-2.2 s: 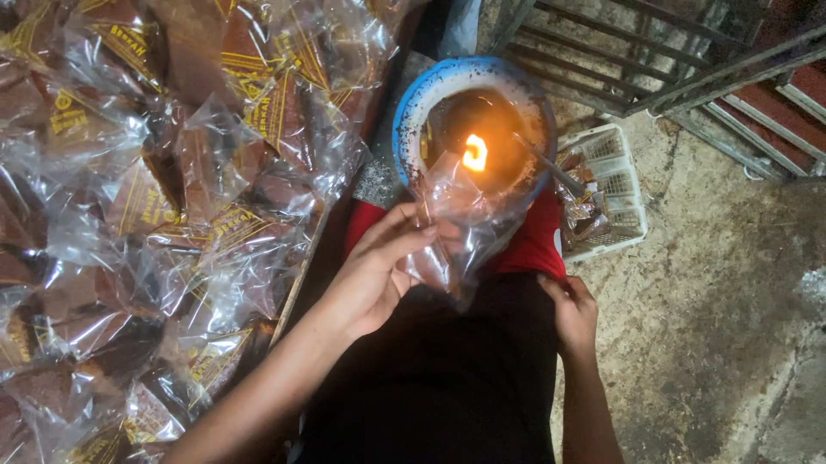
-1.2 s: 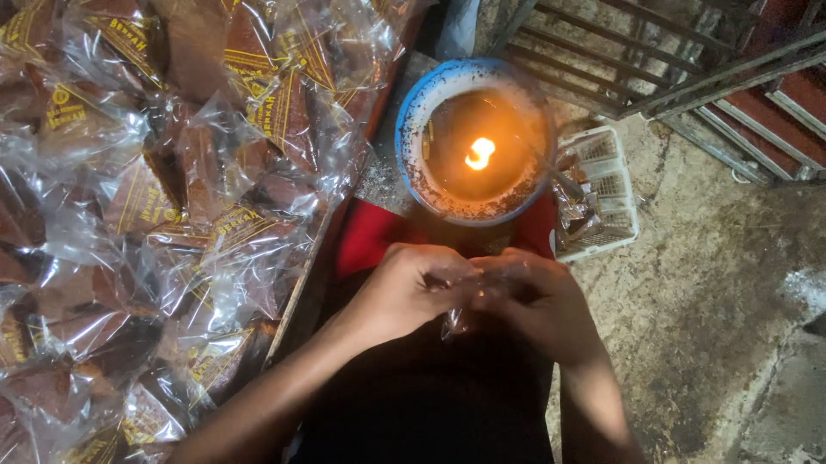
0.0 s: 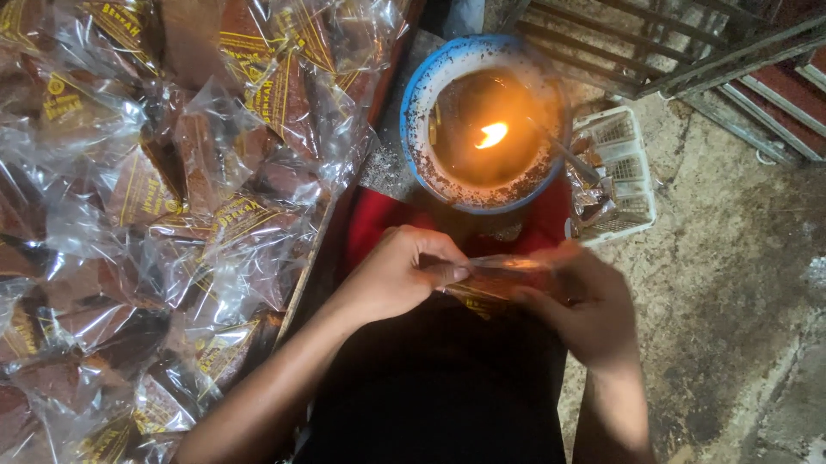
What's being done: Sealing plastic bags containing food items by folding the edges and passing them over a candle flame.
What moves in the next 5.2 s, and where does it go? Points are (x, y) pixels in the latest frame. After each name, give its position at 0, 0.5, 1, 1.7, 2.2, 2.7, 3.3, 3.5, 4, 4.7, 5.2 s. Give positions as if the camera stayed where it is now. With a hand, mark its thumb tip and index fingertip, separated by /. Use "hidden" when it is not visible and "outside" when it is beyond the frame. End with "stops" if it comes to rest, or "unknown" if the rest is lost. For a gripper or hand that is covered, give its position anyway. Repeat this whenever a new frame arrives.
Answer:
brown triangular snack in clear bag: (488, 284) (477, 281) (491, 281) (493, 267) (487, 252) (467, 214) (448, 195) (448, 200) (496, 263) (512, 290) (594, 226)
left hand: (465, 275)/(473, 271) (449, 257)/(457, 261) (449, 252)/(464, 251) (482, 284)/(489, 235) (489, 270)/(477, 262) (471, 228)/(470, 233) (470, 186)/(469, 191) (466, 193)/(465, 199) (499, 297)/(506, 240) (459, 309)/(533, 260) (304, 111)/(244, 46)
right hand: (523, 284)/(533, 266) (505, 298)/(501, 259) (528, 285)/(508, 284) (536, 276)/(541, 279) (591, 255)/(607, 250) (613, 245)/(620, 190) (587, 253)/(584, 235) (555, 250)/(550, 245) (522, 249)/(527, 265) (504, 283)/(497, 256) (622, 245)/(651, 244)

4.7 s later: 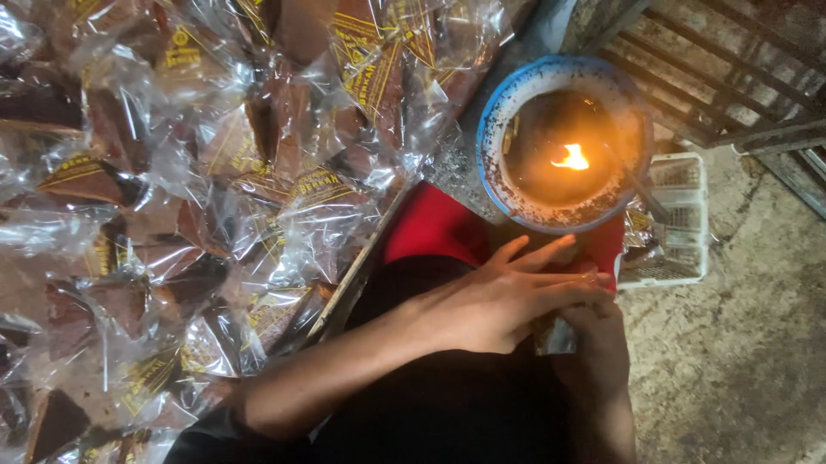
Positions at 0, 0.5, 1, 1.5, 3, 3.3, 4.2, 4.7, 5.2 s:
brown triangular snack in clear bag: (558, 316) (661, 269) hidden hidden hidden hidden hidden hidden hidden
brown triangular snack in clear bag: (377, 88) (377, 78) (526, 243) (536, 275) (540, 247) (531, 216) (552, 285) (565, 329) (656, 258)
left hand: (513, 320)/(604, 288) (410, 100)/(373, 29) (552, 267)/(540, 215) (554, 276)/(547, 268) (557, 258)/(555, 229) (563, 202)/(564, 216) (553, 322)/(577, 258) (523, 318)/(610, 280) (365, 242)/(371, 192)
right hand: (557, 306)/(554, 278) (688, 295)/(723, 301) (552, 311)/(588, 276) (595, 283)/(612, 285) (652, 306)/(671, 329) (705, 328)/(711, 346) (587, 290)/(595, 308) (552, 323)/(558, 295) (661, 292)/(682, 297)

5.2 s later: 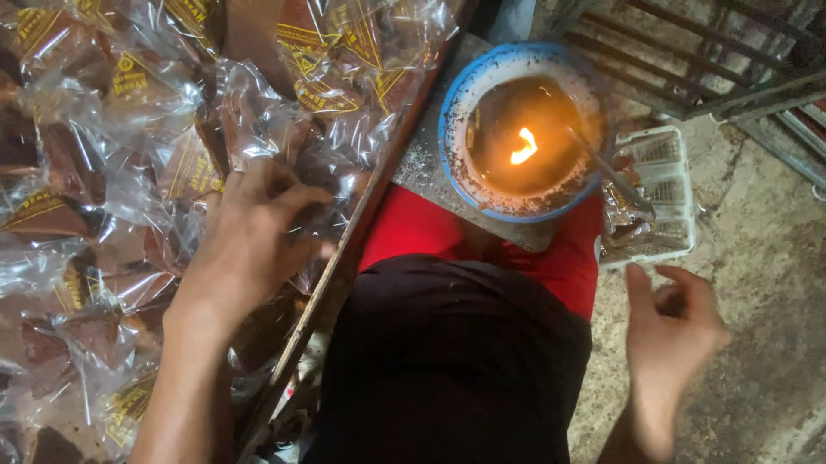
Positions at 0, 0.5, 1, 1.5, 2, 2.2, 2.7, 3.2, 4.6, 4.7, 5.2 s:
brown triangular snack in clear bag: (297, 251) (294, 250) (487, 353) (533, 308) (527, 300) (515, 323) (520, 331) (521, 336) (518, 254) stops
left hand: (330, 250)/(330, 200) (323, 225)/(313, 216) (500, 316)/(536, 323) (532, 326)/(540, 302) (488, 275)/(514, 272) (518, 272)/(527, 268) (527, 279)/(483, 299) (529, 309)/(532, 307) (501, 257)/(504, 249) (499, 249)/(503, 246) (501, 246)/(496, 244)
right hand: (637, 270)/(657, 273) (587, 272)/(599, 269) (497, 350)/(515, 332) (553, 323)/(602, 250) (541, 318)/(588, 260) (550, 298)/(553, 289) (546, 311)/(558, 292) (550, 310)/(564, 295) (580, 282)/(592, 297) (596, 284)/(595, 302) (609, 271)/(636, 278)

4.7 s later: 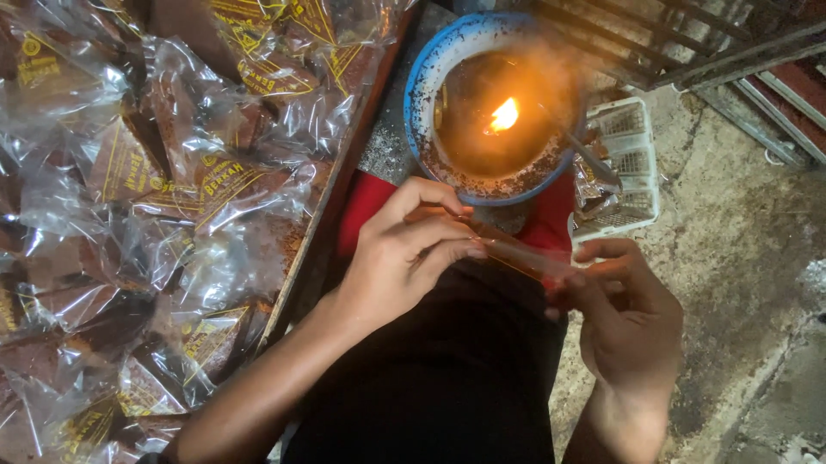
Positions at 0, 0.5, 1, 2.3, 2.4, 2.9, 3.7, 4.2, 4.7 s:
brown triangular snack in clear bag: (497, 246) (495, 244) (481, 234) (478, 205) (476, 205) (473, 203) (515, 260) (585, 298) (596, 217)
left hand: (474, 243)/(479, 239) (477, 240)/(471, 238) (464, 221)/(452, 222) (504, 186)/(512, 204) (503, 184)/(509, 203) (498, 180)/(504, 199) (528, 302)/(544, 241) (535, 325)/(584, 266) (267, 215)/(190, 165)
right hand: (573, 271)/(573, 288) (585, 257)/(612, 263) (552, 250)/(544, 267) (609, 298)/(622, 296) (609, 299)/(621, 295) (586, 295)/(598, 292) (547, 274)/(560, 286) (580, 277)/(592, 291) (602, 247)/(617, 246)

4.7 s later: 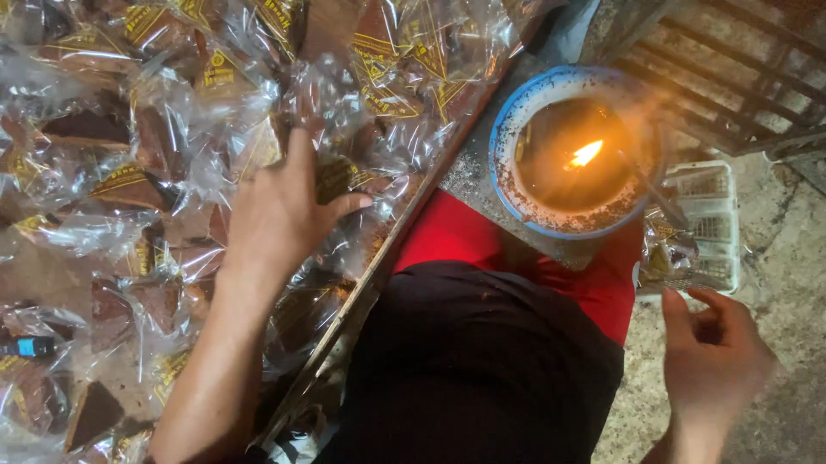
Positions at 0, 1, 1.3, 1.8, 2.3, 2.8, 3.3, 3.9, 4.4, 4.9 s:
brown triangular snack in clear bag: (336, 183) (554, 279) (552, 278) (552, 286) (549, 267) (566, 298) (574, 292) (590, 291) (543, 223) (545, 229)
left hand: (367, 208)/(316, 158) (579, 275)/(565, 277) (568, 242)/(551, 261) (565, 239)/(555, 258) (555, 219)/(559, 235) (568, 267)/(568, 267) (549, 256)/(566, 253) (579, 307)/(606, 257) (562, 217)/(566, 218) (567, 223)/(567, 221)
right hand: (672, 293)/(688, 295) (591, 305)/(613, 287) (636, 321)/(664, 285) (583, 319)/(614, 327) (610, 307)/(621, 324) (597, 301)/(592, 298) (624, 302)/(616, 308) (652, 289)/(651, 306) (719, 323)/(717, 325) (681, 305)/(678, 304)

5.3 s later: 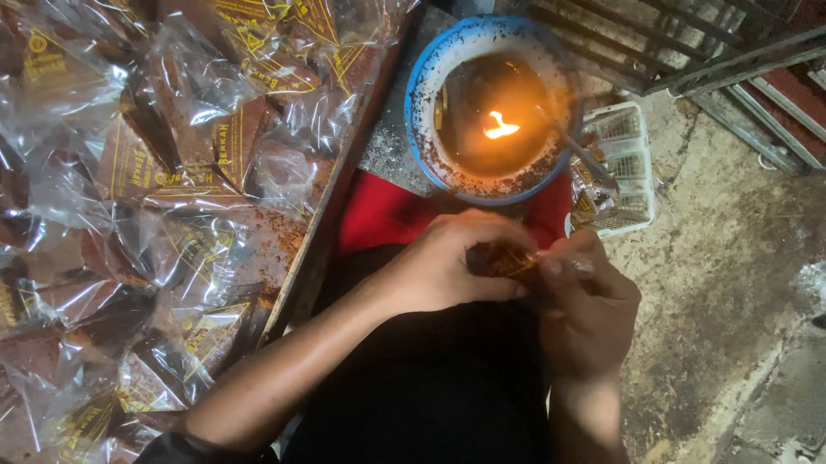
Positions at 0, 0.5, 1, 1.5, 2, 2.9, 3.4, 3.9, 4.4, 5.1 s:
brown triangular snack in clear bag: (507, 262) (513, 264) (539, 297) (596, 217) hidden hidden hidden hidden hidden hidden
brown triangular snack in clear bag: (231, 144) (231, 144) (231, 144) (241, 136) (243, 127) (515, 325) (520, 307) (510, 256) (509, 243) (499, 248)
left hand: (522, 295)/(534, 254) (461, 276)/(533, 229) (517, 310)/(566, 253) (261, 167)/(227, 137) (329, 141)/(270, 85) (526, 286)/(515, 297) (517, 284)/(522, 281) (498, 254)/(507, 245) (498, 258)/(492, 242) (491, 219)/(485, 215)
right hand: (545, 256)/(548, 273) (510, 252)/(542, 251) (544, 279)/(552, 259) (642, 249)/(647, 253) (605, 259)/(619, 256) (527, 295)/(543, 276) (577, 304)/(602, 258) (568, 253)/(575, 266) (548, 258)/(544, 246) (549, 258)/(558, 289)

